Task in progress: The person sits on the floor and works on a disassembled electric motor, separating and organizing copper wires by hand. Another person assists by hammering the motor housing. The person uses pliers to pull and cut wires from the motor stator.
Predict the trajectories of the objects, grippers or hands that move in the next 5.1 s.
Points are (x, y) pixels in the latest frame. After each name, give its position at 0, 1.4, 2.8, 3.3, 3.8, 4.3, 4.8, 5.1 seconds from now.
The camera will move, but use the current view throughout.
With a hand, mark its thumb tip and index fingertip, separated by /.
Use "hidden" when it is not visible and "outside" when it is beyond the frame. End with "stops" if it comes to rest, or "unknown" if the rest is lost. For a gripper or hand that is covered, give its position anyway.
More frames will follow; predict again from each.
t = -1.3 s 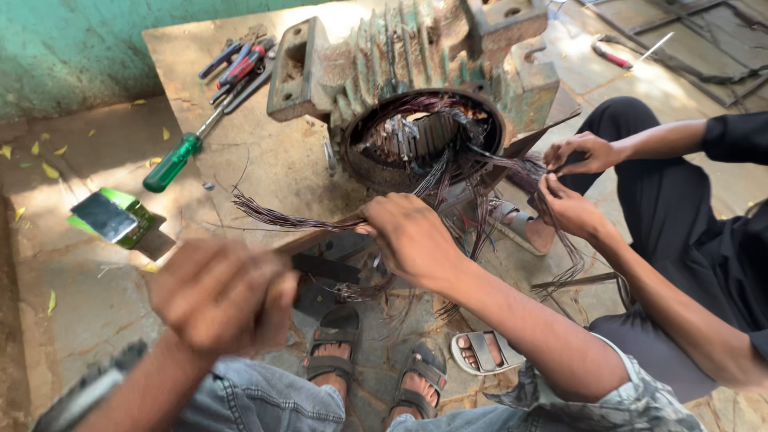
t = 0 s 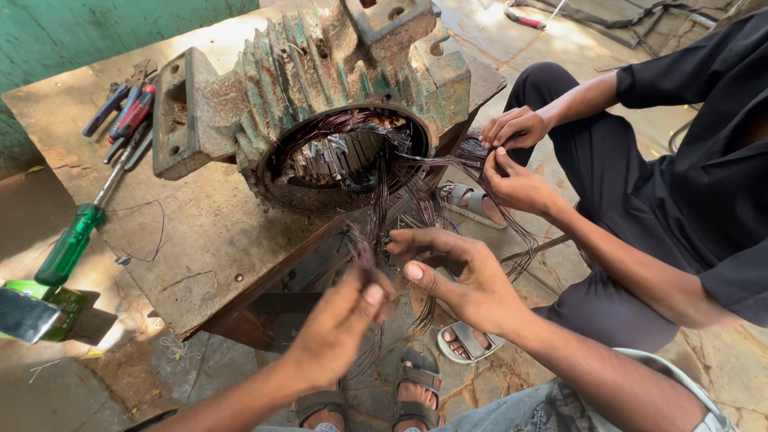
left hand: (379, 285)/(387, 290) (387, 282)/(399, 281) (370, 282)/(386, 275) (382, 288)/(386, 273) (371, 281)/(382, 276) (385, 285)/(391, 280) stops
right hand: (407, 273)/(394, 235) (420, 251)/(415, 251) (413, 255)/(401, 255) (407, 258)/(394, 255) (414, 257)/(405, 260) (403, 261)/(398, 261) stops

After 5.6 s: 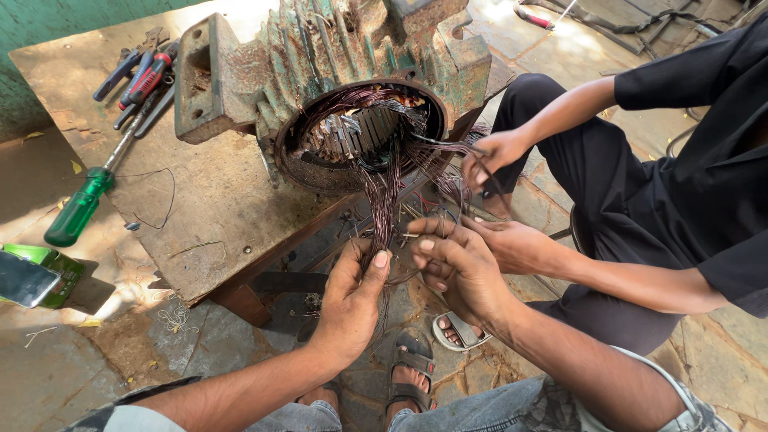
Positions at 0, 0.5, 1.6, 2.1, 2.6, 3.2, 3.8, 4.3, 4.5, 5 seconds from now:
left hand: (382, 257)/(390, 253) (397, 265)/(402, 262) (395, 265)/(401, 263) (396, 266)/(402, 264) (390, 261)/(396, 265) (395, 260)/(395, 268) (391, 256)/(396, 267) (382, 254)/(391, 260) (376, 251)/(387, 256) (389, 261)/(393, 261)
right hand: (429, 246)/(415, 232) (414, 241)/(407, 239) (418, 242)/(414, 238) (419, 238)/(403, 233) (414, 240)/(411, 242) (408, 233)/(398, 229) (415, 232)/(404, 229) (410, 234)/(405, 238) (412, 234)/(407, 238) (412, 235)/(397, 227)

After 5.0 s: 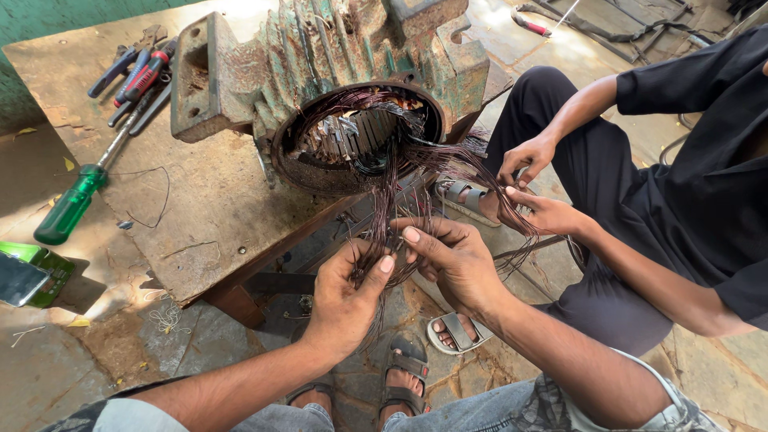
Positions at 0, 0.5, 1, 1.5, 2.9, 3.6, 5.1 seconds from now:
right hand: (413, 236)/(397, 228) (413, 236)/(405, 235) (415, 239)/(409, 243) (415, 234)/(398, 232) (419, 218)/(400, 224) (402, 238)/(398, 236) (409, 229)/(402, 228)

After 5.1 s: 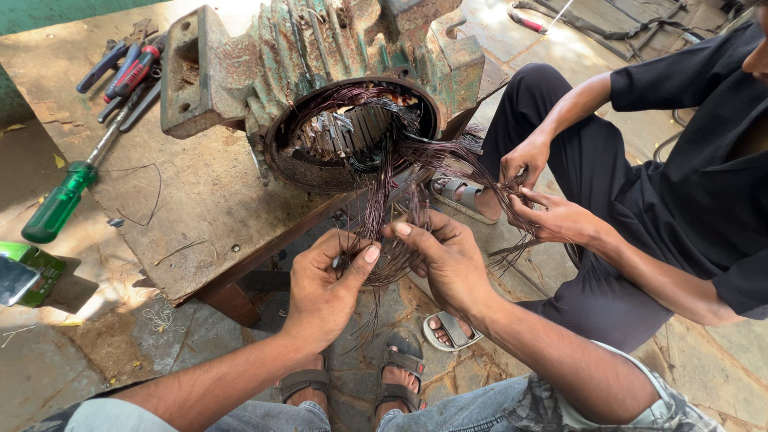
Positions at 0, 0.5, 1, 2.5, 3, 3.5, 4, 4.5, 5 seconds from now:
left hand: (375, 253)/(376, 258) (384, 260)/(384, 260) (366, 248)/(392, 250) (368, 246)/(375, 252) (345, 231)/(351, 222) (373, 250)/(388, 244) (372, 249)/(382, 242) (379, 250)/(378, 264) (377, 249)/(380, 255)
right hand: (405, 229)/(397, 228) (391, 237)/(385, 239) (396, 236)/(382, 226) (402, 226)/(396, 228) (414, 221)/(404, 226) (396, 229)/(380, 222) (402, 231)/(391, 229) (392, 237)/(373, 224) (404, 231)/(395, 238)

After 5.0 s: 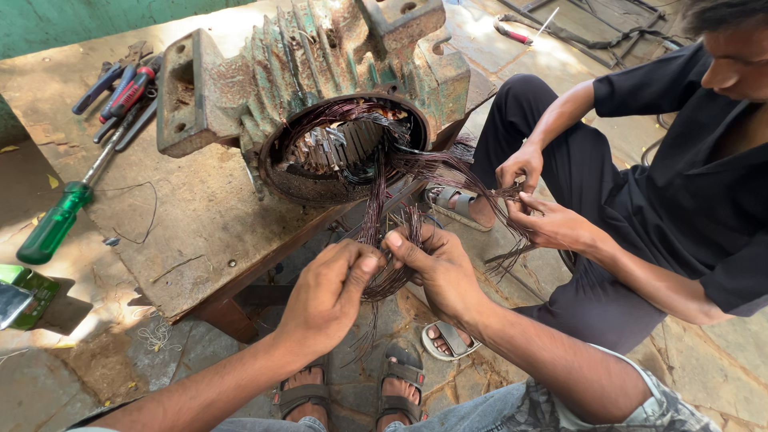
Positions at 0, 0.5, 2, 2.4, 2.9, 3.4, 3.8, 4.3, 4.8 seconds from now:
thick copper wire bundle: (372, 238) (372, 230) (346, 252) (365, 254) (372, 262) (383, 245) (385, 250) (387, 251) (391, 251)
left hand: (372, 259)/(375, 264) (367, 271)/(370, 251) (333, 302)/(307, 301) (368, 327)/(336, 303) (376, 323)/(368, 325) (411, 369)/(423, 330) (403, 398)/(411, 363) (382, 397)/(425, 355) (390, 352)/(415, 332)
right hand: (397, 240)/(390, 247) (417, 229)/(404, 249) (462, 300)/(480, 250) (480, 231)/(487, 179) (402, 289)/(376, 269) (377, 258)/(366, 262) (365, 291)/(366, 290) (368, 271)/(373, 280) (374, 265)/(380, 281)

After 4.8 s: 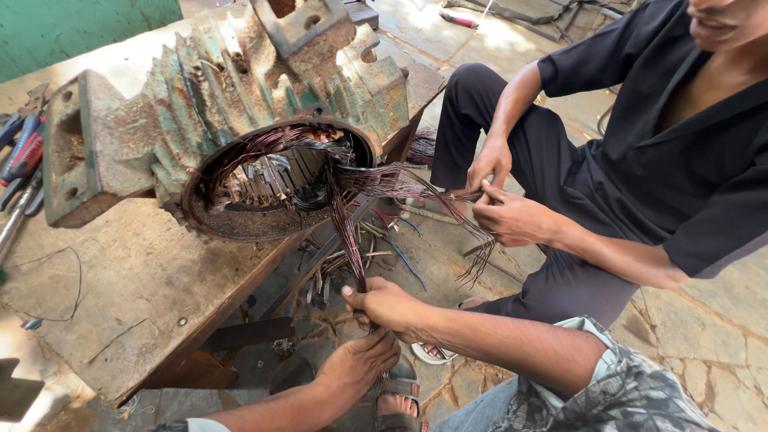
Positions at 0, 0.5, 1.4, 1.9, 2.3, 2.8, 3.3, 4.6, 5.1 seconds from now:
thick copper wire bundle: (358, 270) (370, 288) (322, 273) (324, 276) (329, 264) (327, 267) (334, 266) (335, 258) (335, 257)
copper wire bundle with black sleeve: (408, 175) (408, 175) (408, 175) (408, 175) (408, 175) (408, 175) (406, 172) (420, 171) (474, 134)
thin copper wire bundle: hidden hidden (418, 213) (418, 213) (417, 244) (388, 282) (397, 241) (386, 231) (386, 231)
left hand: (374, 374)/(397, 348) (356, 372)/(327, 366) (334, 287)/(339, 304) (330, 282)/(325, 307) (331, 276)/(322, 302) (332, 277)/(322, 308) (337, 280)/(327, 314) (334, 283)/(331, 299) (333, 280)/(327, 300)
right hand: (340, 291)/(350, 306) (350, 309)/(362, 320) (340, 388)/(352, 358) (419, 275)/(423, 242) (441, 246)/(396, 241) (433, 279)/(379, 271) (422, 188)/(389, 232) (426, 192)/(428, 160) (497, 154)/(488, 160)

